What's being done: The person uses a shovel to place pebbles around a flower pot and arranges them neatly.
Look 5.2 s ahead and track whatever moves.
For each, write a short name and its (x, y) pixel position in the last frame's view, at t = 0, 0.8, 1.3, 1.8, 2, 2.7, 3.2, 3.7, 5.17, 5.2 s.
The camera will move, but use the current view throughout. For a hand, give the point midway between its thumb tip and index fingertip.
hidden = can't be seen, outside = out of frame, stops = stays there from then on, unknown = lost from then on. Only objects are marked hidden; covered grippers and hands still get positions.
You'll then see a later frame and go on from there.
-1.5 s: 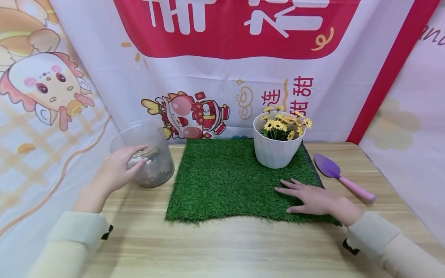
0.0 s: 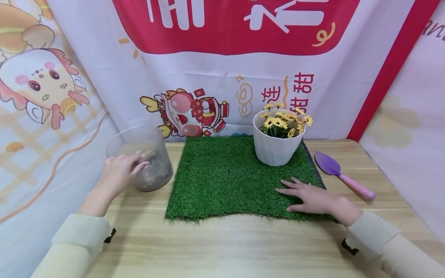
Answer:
translucent plastic bucket of pebbles: (140, 158) (137, 166) (135, 170) (133, 175) (131, 179) (131, 186) (127, 195) (125, 204) (134, 236) (134, 236)
flat dark gray pebble: hidden hidden hidden hidden hidden hidden hidden (118, 216) (126, 250) (126, 251)
large oblong tan pebble: hidden hidden hidden hidden (140, 173) (141, 180) (139, 189) (138, 198) (151, 225) (151, 225)
left hand: (140, 166) (137, 177) (136, 184) (132, 190) (134, 193) (127, 208) (119, 219) (111, 235) (134, 270) (135, 270)

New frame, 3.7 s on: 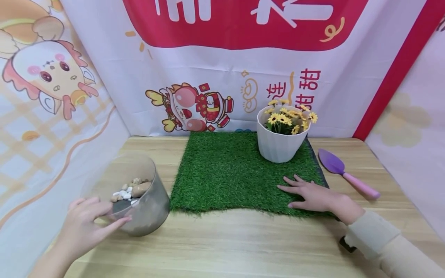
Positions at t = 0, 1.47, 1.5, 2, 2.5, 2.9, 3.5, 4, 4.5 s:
translucent plastic bucket of pebbles: (129, 195) (136, 224) (136, 224) (141, 226) (157, 228) (178, 226) (207, 223) (220, 220) (235, 218)
flat dark gray pebble: (121, 205) (128, 237) (129, 238) (132, 240) (147, 241) (166, 236) (192, 230) (203, 224) (215, 222)
large oblong tan pebble: (141, 189) (153, 215) (153, 215) (158, 217) (172, 219) (190, 217) (217, 217) (227, 215) (240, 215)
left hand: (115, 223) (136, 257) (136, 257) (139, 268) (154, 274) (170, 269) (190, 269) (197, 262) (209, 256)

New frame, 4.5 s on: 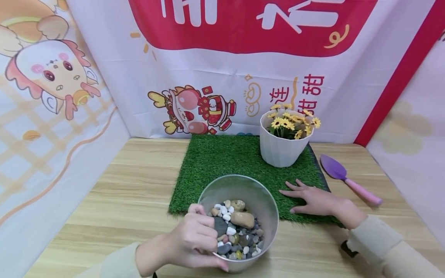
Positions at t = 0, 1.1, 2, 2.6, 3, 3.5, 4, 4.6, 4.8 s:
translucent plastic bucket of pebbles: (238, 223) (250, 223) (247, 222) (247, 222) (247, 222) (247, 222) (242, 221) stops
flat dark gray pebble: (218, 226) (229, 224) (222, 227) stops
large oblong tan pebble: (243, 219) (252, 219) stops
left hand: (212, 262) (225, 262) (221, 210) (215, 187) (217, 194) (215, 196) (210, 199) (210, 200) (213, 196)
right hand: (280, 200) (280, 200) (280, 199) (293, 185) (312, 175) (338, 173) (345, 176) (349, 183) (350, 180)

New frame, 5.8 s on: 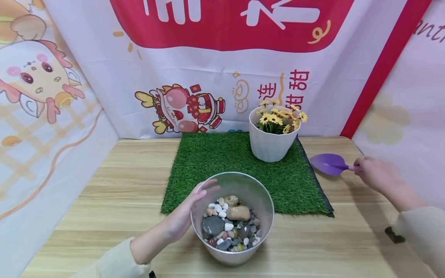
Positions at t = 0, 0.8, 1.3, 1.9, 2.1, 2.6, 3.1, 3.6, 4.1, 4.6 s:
purple trowel with pink handle: (337, 165) (318, 155) (290, 154) (246, 190) (243, 192) (244, 192) (235, 202) (239, 206) (238, 197) (236, 222)
flat dark gray pebble: (213, 225) (213, 225) (213, 225) (213, 225) (213, 225) (213, 225) (213, 225) (213, 225) (214, 232) (212, 235)
right hand: (350, 170) (333, 160) (309, 157) (265, 182) (256, 182) (252, 180) (249, 192) (251, 199) (254, 193) (249, 212)

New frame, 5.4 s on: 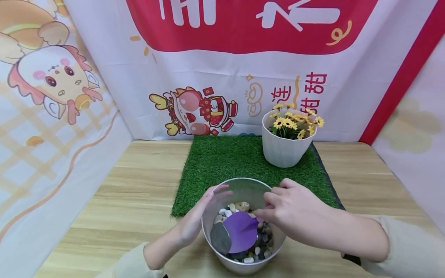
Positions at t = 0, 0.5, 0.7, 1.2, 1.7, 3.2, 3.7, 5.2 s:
purple trowel with pink handle: (245, 229) (251, 227) (252, 224) (259, 206) (269, 170) (260, 162) (258, 159) (266, 160)
flat dark gray pebble: (220, 238) (220, 232) (220, 228) (227, 204) (242, 165) (247, 154) (252, 150) hidden
right hand: (258, 215) (265, 217) (266, 215) (274, 202) (285, 171) (265, 163) (262, 164) (284, 162)

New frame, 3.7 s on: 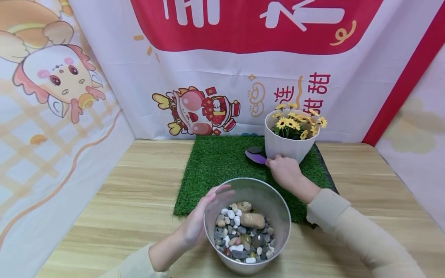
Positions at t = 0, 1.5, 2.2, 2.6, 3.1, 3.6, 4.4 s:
purple trowel with pink handle: (260, 159) (269, 160) (261, 194) (266, 199) (265, 207) (260, 222) (254, 223)
large oblong tan pebble: (252, 221) (252, 221) (252, 221) (252, 221) (252, 231) (251, 251) (251, 249)
right hand: (265, 165) (287, 162) (282, 187) (280, 186) (276, 196) (270, 207) (264, 208)

